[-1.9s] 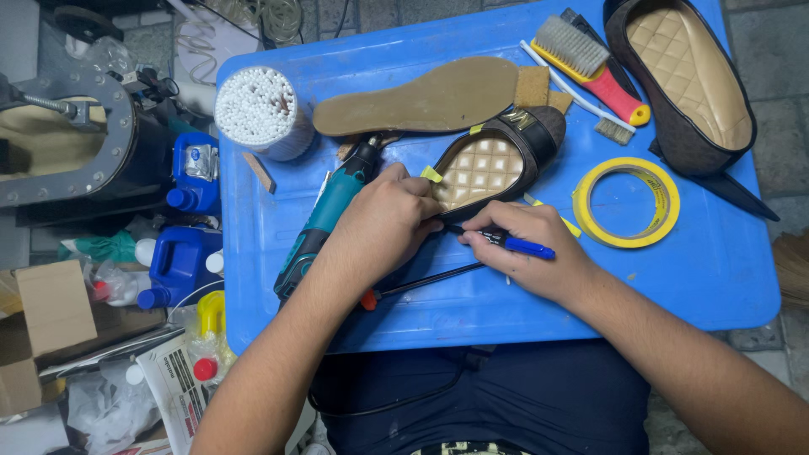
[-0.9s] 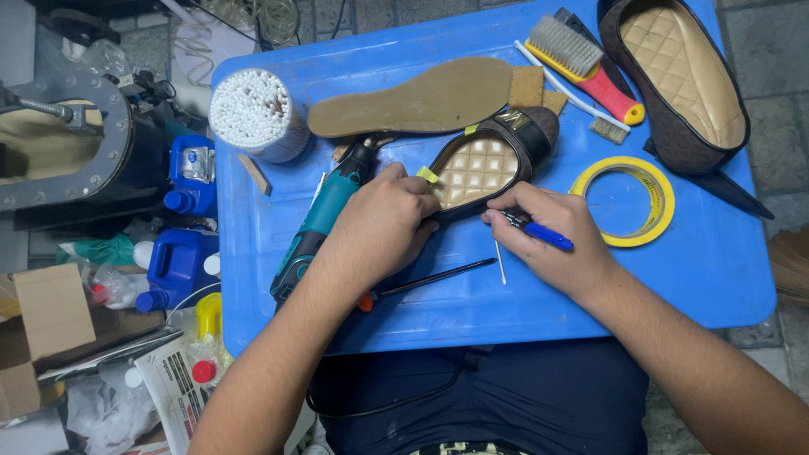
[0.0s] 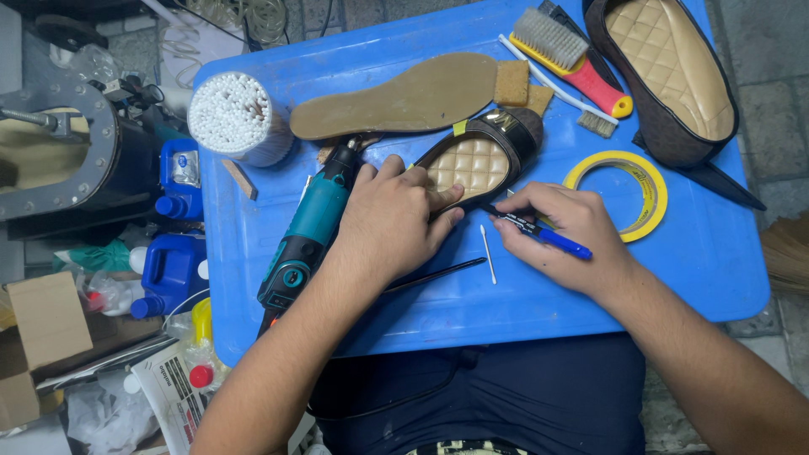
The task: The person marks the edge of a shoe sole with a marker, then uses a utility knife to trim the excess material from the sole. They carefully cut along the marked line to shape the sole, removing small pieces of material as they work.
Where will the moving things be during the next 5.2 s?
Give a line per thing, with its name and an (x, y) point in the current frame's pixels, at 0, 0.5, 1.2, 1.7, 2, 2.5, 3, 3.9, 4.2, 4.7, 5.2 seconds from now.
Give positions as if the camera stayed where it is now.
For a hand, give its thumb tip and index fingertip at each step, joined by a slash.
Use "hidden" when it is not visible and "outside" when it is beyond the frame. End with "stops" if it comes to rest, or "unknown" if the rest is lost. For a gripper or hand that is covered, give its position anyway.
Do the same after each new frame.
blue-capped marker: (544, 234) (524, 229) (551, 216) (519, 215) (527, 210) (525, 206) (547, 202) (576, 189) (560, 195) (562, 185) (568, 182)
left hand: (459, 215)/(454, 192) (446, 213)/(442, 196) (445, 214)/(438, 200) (444, 215)/(437, 202) (443, 218)/(433, 208) (444, 219)/(434, 208) (442, 217)/(433, 206) (490, 188)/(497, 171) stops
right hand: (501, 228)/(503, 208) (485, 230)/(486, 210) (509, 216)/(511, 201) (484, 221)/(488, 204) (491, 217)/(495, 202) (493, 216)/(492, 196) (515, 211)/(508, 191) (541, 200)/(542, 181) (528, 207)/(524, 185) (529, 193)/(534, 177) (533, 185)/(542, 175)

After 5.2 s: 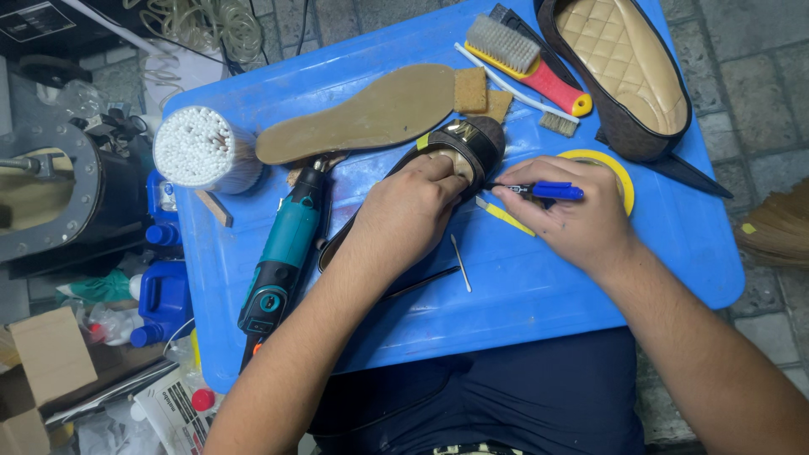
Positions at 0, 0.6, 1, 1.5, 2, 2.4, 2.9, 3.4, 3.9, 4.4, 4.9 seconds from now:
blue-capped marker: (533, 190) (548, 180) (534, 171) (545, 153) (544, 151) (543, 147) (563, 138) (550, 141) (573, 169) (527, 187) (500, 168)
brown flat shoe with yellow tape: (417, 190) (416, 190) (416, 189) (416, 190) (418, 190) (418, 190) (417, 193) (422, 192) (414, 189) (270, 156) (309, 161)
left hand: (454, 200)/(465, 181) (453, 199)/(465, 180) (454, 196)/(467, 177) (453, 199)/(464, 181) (454, 198)/(465, 180) (454, 202)/(465, 182) (457, 206)/(463, 182) (463, 209)/(467, 183) (450, 212)/(464, 183) (322, 170)/(317, 133) (354, 174)/(344, 144)
right hand: (500, 195)/(507, 184) (512, 186)/(515, 173) (500, 185)/(516, 170) (513, 165)/(523, 154) (515, 157)/(524, 146) (515, 155)/(524, 147) (528, 140)/(537, 127) (523, 142)/(532, 130) (552, 170)/(554, 155) (549, 200)/(526, 188) (510, 172)/(499, 166)

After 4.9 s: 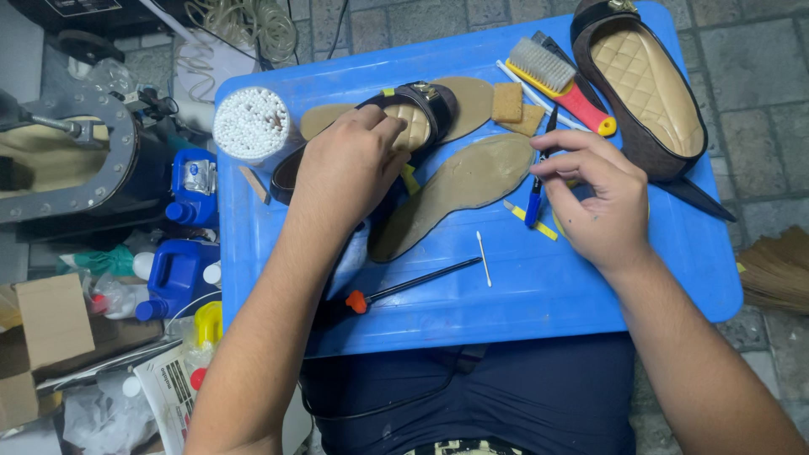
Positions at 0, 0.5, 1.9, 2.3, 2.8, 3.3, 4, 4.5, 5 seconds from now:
blue-capped marker: (541, 169) (525, 182) (567, 132) (554, 141) stops
tan rubber sole with marked outline: (451, 192) (451, 192) (451, 192) (464, 183) (468, 199) (486, 195) (466, 175) (496, 168) (509, 122)
small yellow utility blade: (531, 221) (531, 221) (531, 221) (531, 221) (545, 236) (553, 205) (557, 228) (595, 213) (588, 193)
strip of yellow tape: (410, 179) (410, 179) (410, 179) (410, 179) (459, 183) (521, 188) (476, 217) (450, 235) (436, 196)
left hand: (401, 158)/(398, 129) (508, 246)/(497, 225) (397, 283)/(389, 264) (428, 235)/(415, 198) (453, 228)/(442, 214) (503, 223)/(506, 201) (441, 176)/(459, 193) (452, 225)/(438, 224) (418, 233)/(436, 193)
right hand: (546, 176)/(538, 169) (535, 187)/(544, 181) (560, 141)/(574, 114) (538, 225)/(552, 213) (540, 241)/(549, 227) (562, 214)/(558, 193) (528, 242)/(515, 228) (557, 229)/(553, 205) (548, 202)/(552, 172)

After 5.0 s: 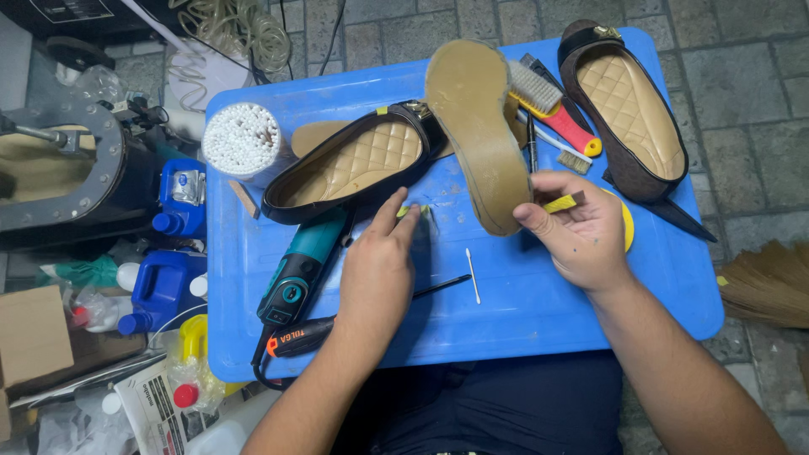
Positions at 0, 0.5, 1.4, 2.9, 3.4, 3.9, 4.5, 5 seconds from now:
tan rubber sole with marked outline: (482, 136) (462, 156) (469, 150) (460, 155) (459, 156) (479, 147) (470, 156) (469, 156)
small yellow utility blade: (560, 205) (545, 215) (532, 222) hidden hidden hidden hidden hidden
strip of yellow tape: (412, 211) (416, 207) (424, 196) stops
left hand: (396, 248)/(412, 208) (485, 186)/(488, 174) (484, 165)/(490, 157) (505, 188)/(481, 168) (506, 191)/(482, 175) (516, 196)/(511, 177) (513, 213)/(512, 198) (512, 215)/(511, 203)
right hand: (522, 214)/(526, 184) (543, 227)/(561, 192) (524, 239)/(548, 226) (529, 231)/(550, 226) (527, 232)/(546, 228) (540, 226)/(559, 216) (530, 224)/(548, 220) (530, 226)/(546, 221)

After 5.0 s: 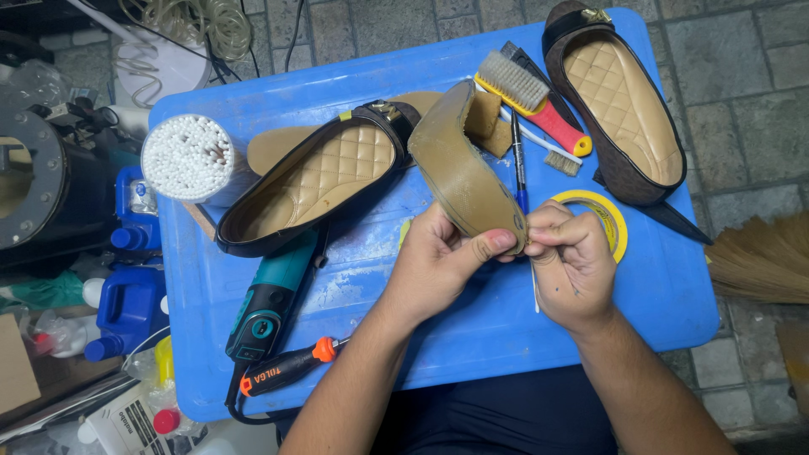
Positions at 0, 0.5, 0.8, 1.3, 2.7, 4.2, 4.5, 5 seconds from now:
left hand: (506, 237)/(504, 220) (509, 238)/(508, 223) (509, 240)/(507, 223) (511, 243)/(508, 218) (511, 250)/(506, 227) (421, 168)/(464, 165) (424, 169)/(465, 179) (438, 180)/(466, 185)
right hand: (525, 242)/(543, 239) (526, 241)/(543, 238) (527, 241)/(542, 238) (531, 240)/(545, 239) (530, 239)/(542, 238) (499, 235)/(507, 230) (493, 244)/(502, 238) (501, 241)/(509, 242)

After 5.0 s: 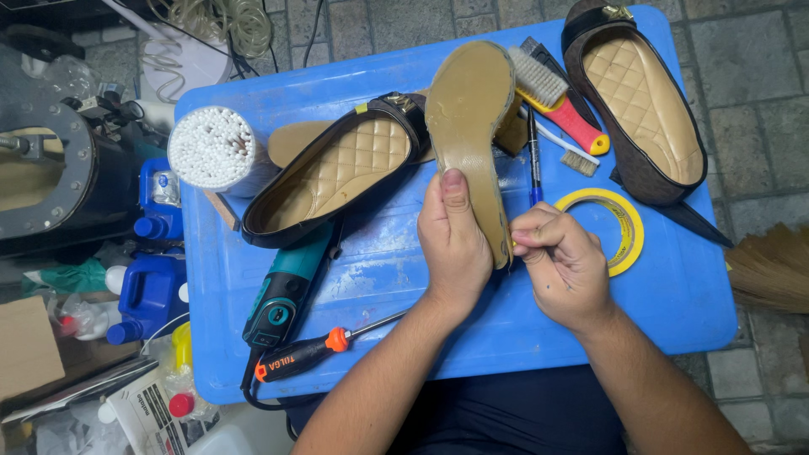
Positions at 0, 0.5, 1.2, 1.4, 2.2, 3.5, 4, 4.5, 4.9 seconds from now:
tan rubber sole with marked outline: (473, 152) (470, 154) (466, 154) (464, 149) (465, 151) (468, 155) (439, 139) stops
small yellow utility blade: (513, 243) hidden hidden hidden hidden (503, 257) (504, 250) (506, 247) hidden
left hand: (454, 175)/(482, 181) (458, 180)/(482, 186) (463, 185)/(479, 169) (465, 188)/(481, 170) (471, 190)/(485, 180) (442, 172)/(458, 177) (445, 184)/(443, 171) (449, 188)/(446, 178) (455, 190)/(449, 179)
right hand: (516, 238)/(524, 239) (514, 240)/(522, 241) (516, 240)/(527, 243) (516, 240)/(527, 243) (521, 240)/(532, 243) (503, 252)/(510, 250) (509, 243)/(515, 247) stops

